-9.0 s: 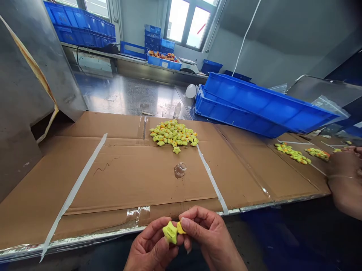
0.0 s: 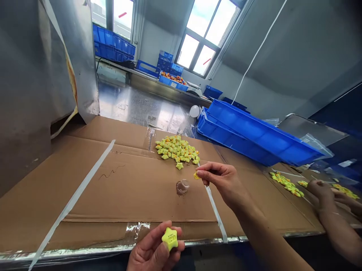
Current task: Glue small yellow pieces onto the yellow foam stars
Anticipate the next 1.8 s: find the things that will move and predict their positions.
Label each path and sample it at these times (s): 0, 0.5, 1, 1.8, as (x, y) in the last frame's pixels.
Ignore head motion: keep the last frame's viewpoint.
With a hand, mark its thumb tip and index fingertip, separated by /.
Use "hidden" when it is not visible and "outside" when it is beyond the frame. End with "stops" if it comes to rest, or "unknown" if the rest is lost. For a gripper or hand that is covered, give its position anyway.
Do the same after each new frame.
small orange-yellow piece: (196, 176) (197, 178) (184, 225) (179, 229)
right hand: (197, 172)/(198, 173) (198, 173)/(198, 176) (184, 216)/(184, 216) (179, 226)/(180, 225)

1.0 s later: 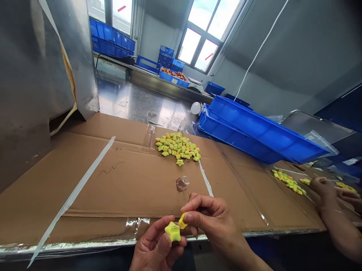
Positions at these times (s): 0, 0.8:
right hand: (182, 212)/(183, 212) (177, 222)/(179, 221)

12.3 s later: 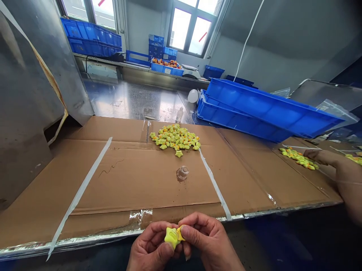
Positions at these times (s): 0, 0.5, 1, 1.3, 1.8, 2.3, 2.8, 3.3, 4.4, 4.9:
small orange-yellow piece: (180, 234) (195, 178) (186, 168) (184, 169) (183, 169) (183, 169) (189, 168) (189, 167) (196, 167) (182, 217)
right hand: (181, 225)/(180, 228) (196, 178)/(195, 176) (189, 165)/(186, 168) (187, 165)/(184, 168) (186, 165)/(183, 168) (186, 165)/(182, 169) (189, 162)/(188, 164) (188, 163)/(188, 165) (195, 162)/(195, 164) (182, 211)/(183, 210)

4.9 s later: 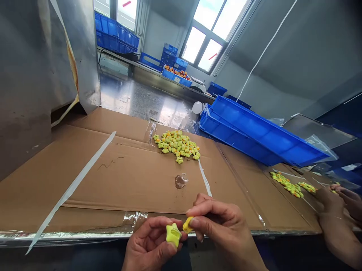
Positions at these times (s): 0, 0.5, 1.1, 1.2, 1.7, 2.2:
yellow foam star: (173, 235) (172, 236) (172, 236) (172, 236) (172, 239) (173, 247)
small orange-yellow piece: (187, 224) (181, 229) (178, 228) (178, 229) (176, 233) (176, 241)
left hand: (179, 241)/(171, 223) (177, 245)/(167, 226) (178, 246)/(167, 227) (179, 245)/(167, 227) (181, 249)/(168, 229) (184, 259)/(170, 238)
right hand: (188, 218)/(188, 218) (182, 224)/(181, 223) (180, 224)/(179, 223) (180, 225)/(178, 223) (177, 229)/(173, 229) (179, 234)/(174, 239)

